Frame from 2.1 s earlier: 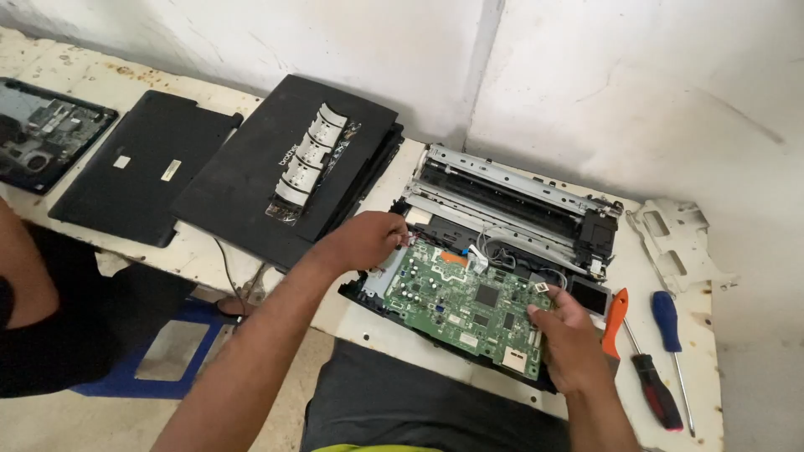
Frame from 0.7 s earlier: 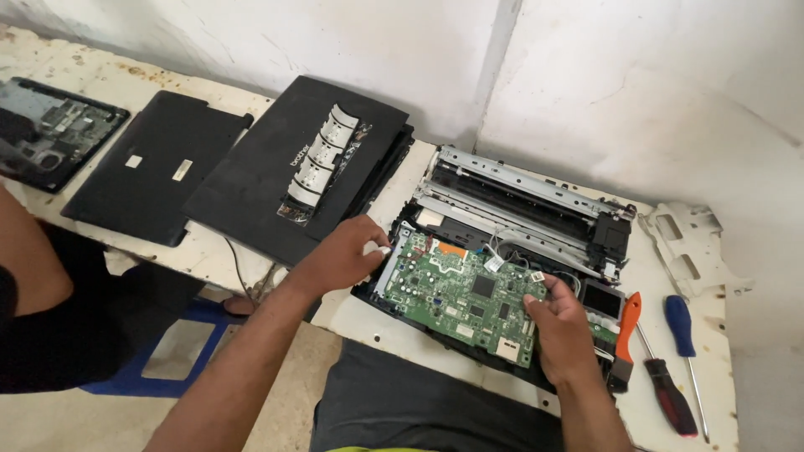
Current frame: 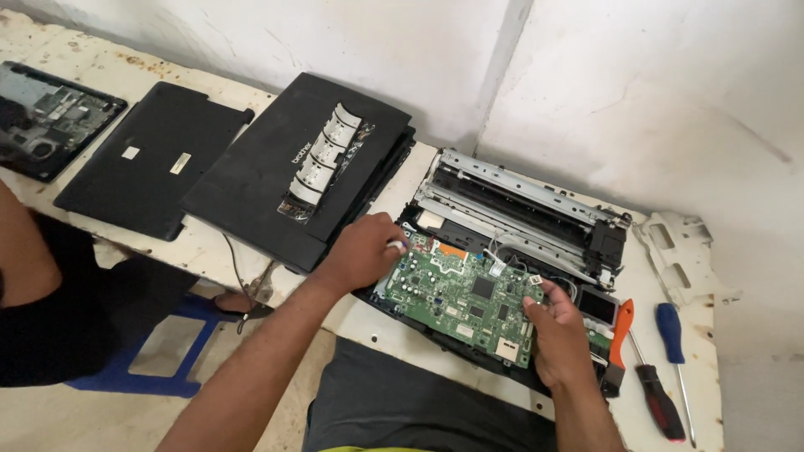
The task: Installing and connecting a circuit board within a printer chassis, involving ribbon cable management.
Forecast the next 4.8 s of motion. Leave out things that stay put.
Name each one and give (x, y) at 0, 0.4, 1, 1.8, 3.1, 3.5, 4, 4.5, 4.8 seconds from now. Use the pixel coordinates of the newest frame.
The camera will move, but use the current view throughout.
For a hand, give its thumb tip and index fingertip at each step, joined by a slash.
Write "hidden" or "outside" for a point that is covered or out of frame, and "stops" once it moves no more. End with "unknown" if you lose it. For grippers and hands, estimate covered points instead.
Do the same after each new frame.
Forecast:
red and white wires with connector: (401, 246) (400, 241) (387, 261) stops
left hand: (405, 246)/(404, 249) (405, 242)/(406, 241) (393, 275)/(359, 232) (416, 326)/(411, 334) (415, 327)/(407, 344) (413, 328)/(412, 338) (415, 328)/(414, 337) (413, 328)/(411, 340) (419, 333)/(427, 346)
right hand: (525, 299)/(537, 279) (518, 302)/(530, 285) (506, 317)/(536, 284) (515, 310)/(542, 285) (528, 311)/(536, 293) (517, 304)/(534, 283) (493, 312)/(526, 284) (489, 318)/(534, 294) (499, 318)/(532, 293)

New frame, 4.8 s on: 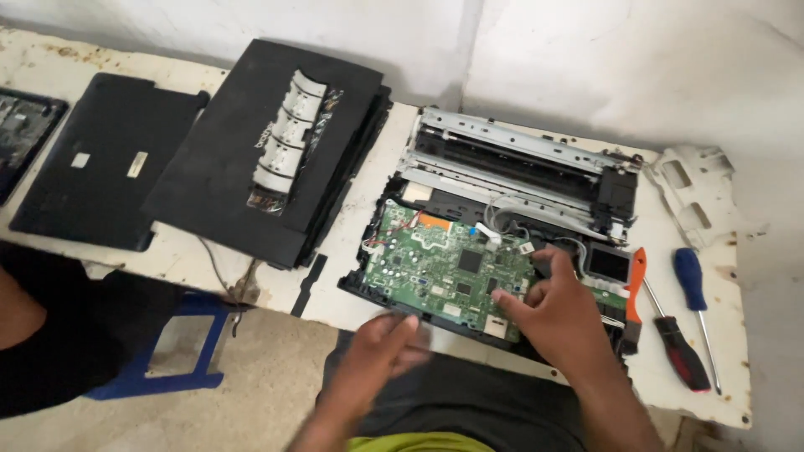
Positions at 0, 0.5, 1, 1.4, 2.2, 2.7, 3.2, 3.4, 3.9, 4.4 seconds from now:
white ribbon cable with blue tip: (489, 234) (496, 234) (500, 207) (502, 219) (496, 218) (495, 218) (492, 231) stops
left hand: (413, 319)/(424, 331) (474, 240)/(500, 227) (483, 213)/(496, 213) (495, 244)/(498, 233) (494, 225)/(490, 230) (497, 223)/(492, 221) (380, 207)/(371, 176) (385, 222)/(371, 207) (429, 238)/(420, 206) (413, 208)/(419, 205)
right hand: (497, 294)/(531, 260) (515, 288)/(537, 244) (510, 283)/(532, 231) (499, 313)/(526, 266) (499, 313)/(522, 262) (530, 306)/(558, 254) (580, 289)/(586, 263) (540, 265)/(549, 241) (523, 254)/(528, 238) (525, 257)/(527, 245)

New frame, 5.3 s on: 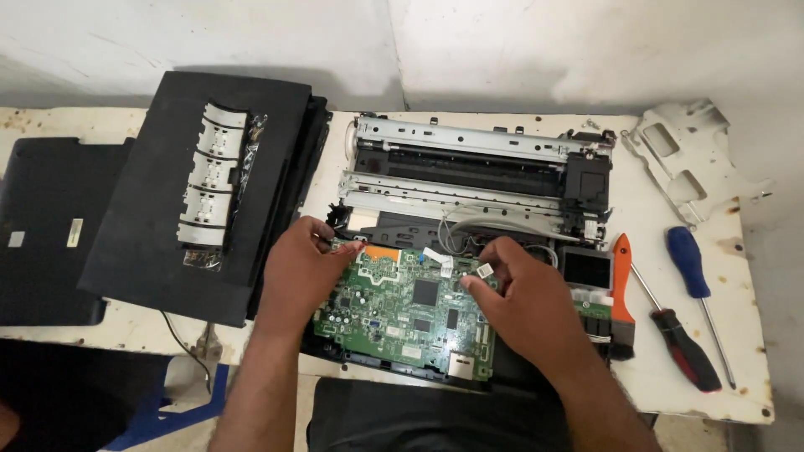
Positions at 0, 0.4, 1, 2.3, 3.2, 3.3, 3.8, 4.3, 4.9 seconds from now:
left hand: (358, 248)/(329, 243) (360, 249)/(330, 246) (349, 257)/(338, 241) (357, 273)/(331, 238) (346, 339)/(319, 272) (351, 348)/(327, 273) (347, 330)/(327, 279) (325, 300)/(323, 275) (327, 297)/(328, 277)
right hand: (472, 280)/(483, 263) (472, 282)/(485, 265) (477, 287)/(495, 281) (469, 286)/(500, 287) (490, 377)/(510, 326) (486, 386)/(504, 336) (484, 383)/(494, 370) (491, 367)/(496, 379) (492, 365)/(496, 375)

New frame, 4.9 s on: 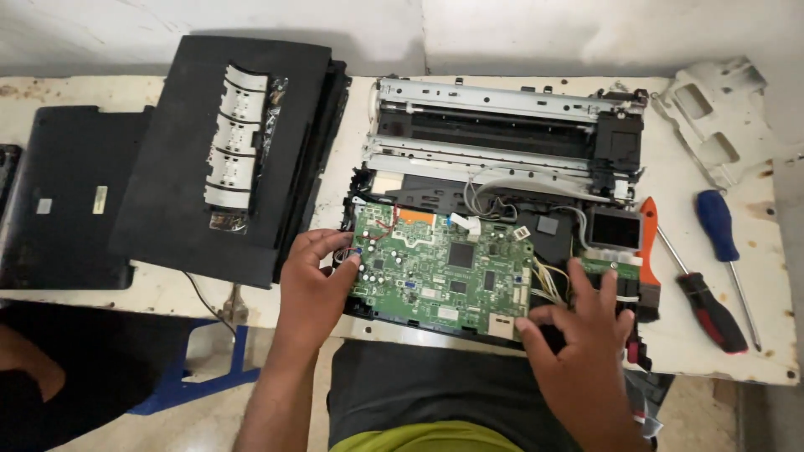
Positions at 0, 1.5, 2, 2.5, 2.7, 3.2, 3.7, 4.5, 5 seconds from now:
left hand: (354, 256)/(354, 237) (364, 262)/(346, 243) (368, 262)/(348, 227) (397, 258)/(370, 206) (395, 256)/(372, 203) (396, 244)/(367, 197) (391, 245)/(369, 200) (412, 285)/(368, 198) (453, 321)/(415, 211)
right hand: (519, 322)/(522, 333) (513, 314)/(524, 321) (508, 321)/(519, 332) (507, 318)/(517, 303) (512, 311)/(523, 267) (524, 310)/(531, 270) (519, 314)/(527, 277) (511, 325)/(527, 272) (514, 326)/(530, 259)

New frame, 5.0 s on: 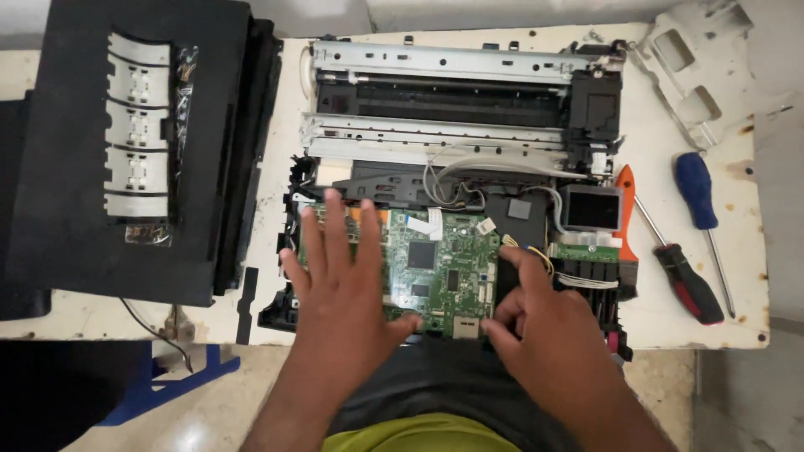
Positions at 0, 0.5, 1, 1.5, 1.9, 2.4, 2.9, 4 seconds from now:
yellow and white wire bundle: (520, 249) (520, 249) (520, 249) (520, 249) (520, 249) (520, 249) (520, 251) (516, 268)
left hand: (422, 323)/(366, 206) (418, 328)/(394, 223) (423, 320)/(401, 217) (418, 322)/(393, 215) (427, 327)/(400, 212) (460, 406)/(442, 312) (451, 385)/(459, 310) (402, 352)/(371, 376)
right hand: (486, 327)/(502, 250) (487, 330)/(499, 265) (505, 323)/(502, 278) (490, 333)/(503, 324) (497, 325)/(488, 335) (605, 328)/(618, 301) (527, 273)/(521, 234) (499, 329)/(505, 306)

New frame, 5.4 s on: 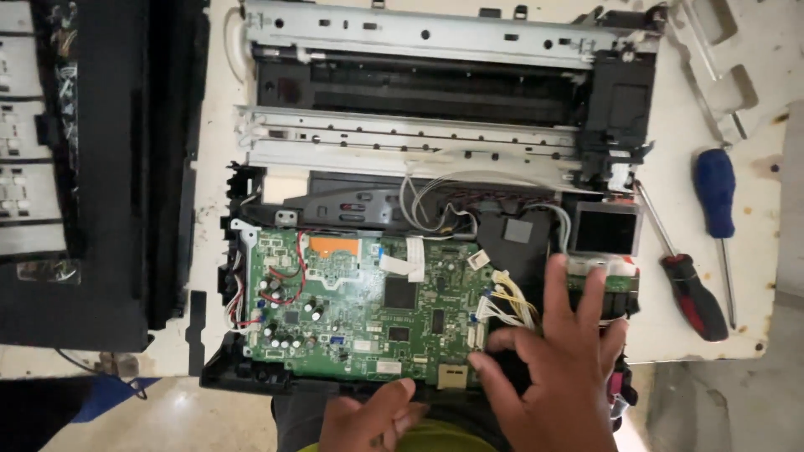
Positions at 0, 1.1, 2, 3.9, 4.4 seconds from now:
red and white wires with connector: (237, 305) (237, 305) (237, 305) (201, 329) (276, 265)
left hand: (393, 410)/(377, 423) (382, 376)/(352, 379) (262, 380)/(294, 376) (169, 348)/(193, 328) (291, 271)/(279, 258)
right hand: (473, 359)/(489, 359) (448, 409)/(434, 372) (350, 415)/(323, 383) (618, 380)/(657, 338) unknown

